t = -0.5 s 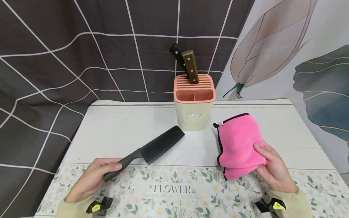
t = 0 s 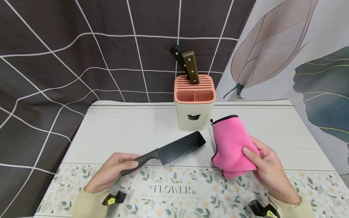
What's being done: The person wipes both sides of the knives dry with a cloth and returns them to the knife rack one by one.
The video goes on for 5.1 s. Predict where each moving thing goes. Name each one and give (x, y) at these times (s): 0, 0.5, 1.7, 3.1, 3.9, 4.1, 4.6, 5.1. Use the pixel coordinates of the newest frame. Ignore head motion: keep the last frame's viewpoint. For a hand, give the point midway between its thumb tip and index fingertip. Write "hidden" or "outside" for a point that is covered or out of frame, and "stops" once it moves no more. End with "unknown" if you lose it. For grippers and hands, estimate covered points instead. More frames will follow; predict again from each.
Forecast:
all-black knife: (170, 153) (181, 152) (188, 149) stops
pink cloth with black trim: (233, 147) (221, 148) (189, 150) (214, 140) (224, 132) (227, 130) (223, 131) (195, 149)
left hand: (142, 162) (155, 158) (164, 154) (157, 150) (155, 150) (155, 150) (159, 150) (162, 150)
right hand: (245, 143) (230, 145) (184, 163) (214, 146) (235, 132) (243, 129) (238, 134) (195, 156)

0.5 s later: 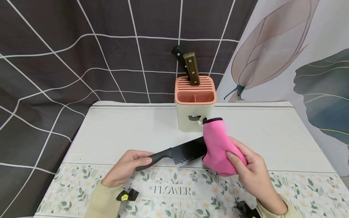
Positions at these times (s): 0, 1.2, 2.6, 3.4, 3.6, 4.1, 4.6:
all-black knife: (181, 153) (188, 150) stops
pink cloth with black trim: (221, 149) (190, 151) (215, 141) (224, 133) (228, 131) (223, 132) (195, 150)
left hand: (155, 159) (165, 154) (158, 151) (155, 150) (156, 151) (159, 151) (162, 151)
right hand: (230, 146) (184, 164) (215, 147) (236, 134) (243, 131) (238, 135) (196, 156)

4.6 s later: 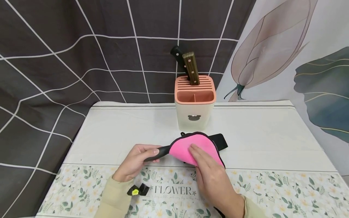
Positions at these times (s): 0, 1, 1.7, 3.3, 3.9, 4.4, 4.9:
pink cloth with black trim: (195, 150) (200, 150) (209, 145) (245, 133) (212, 154) (180, 173) (182, 170)
left hand: (163, 151) (162, 151) (160, 151) (150, 148) (150, 149) (157, 150) (160, 150)
right hand: (196, 156) (189, 161) (202, 151) (263, 123) unknown

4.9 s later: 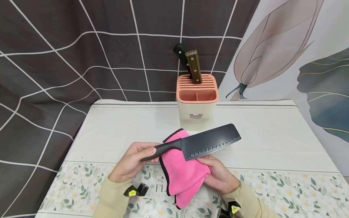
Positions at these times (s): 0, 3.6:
all-black knife: (196, 145) (186, 143)
pink cloth with black trim: (184, 170) (207, 161)
left hand: (162, 149) (149, 145)
right hand: (195, 157) (214, 148)

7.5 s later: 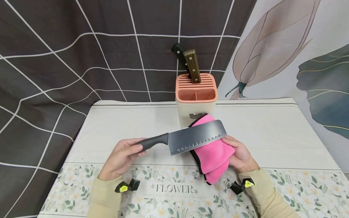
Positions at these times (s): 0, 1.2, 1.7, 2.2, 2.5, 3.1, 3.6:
all-black knife: (184, 140) (173, 138) (170, 136) (156, 128) (148, 112) (146, 88) hidden
pink cloth with black trim: (212, 151) (216, 148) (220, 147) (231, 144) (242, 137) (267, 128) hidden
left hand: (146, 145) (133, 137) (129, 129) (114, 111) (105, 91) (100, 55) unknown
right hand: (222, 137) (226, 134) (228, 136) (240, 135) (252, 130) (273, 120) unknown

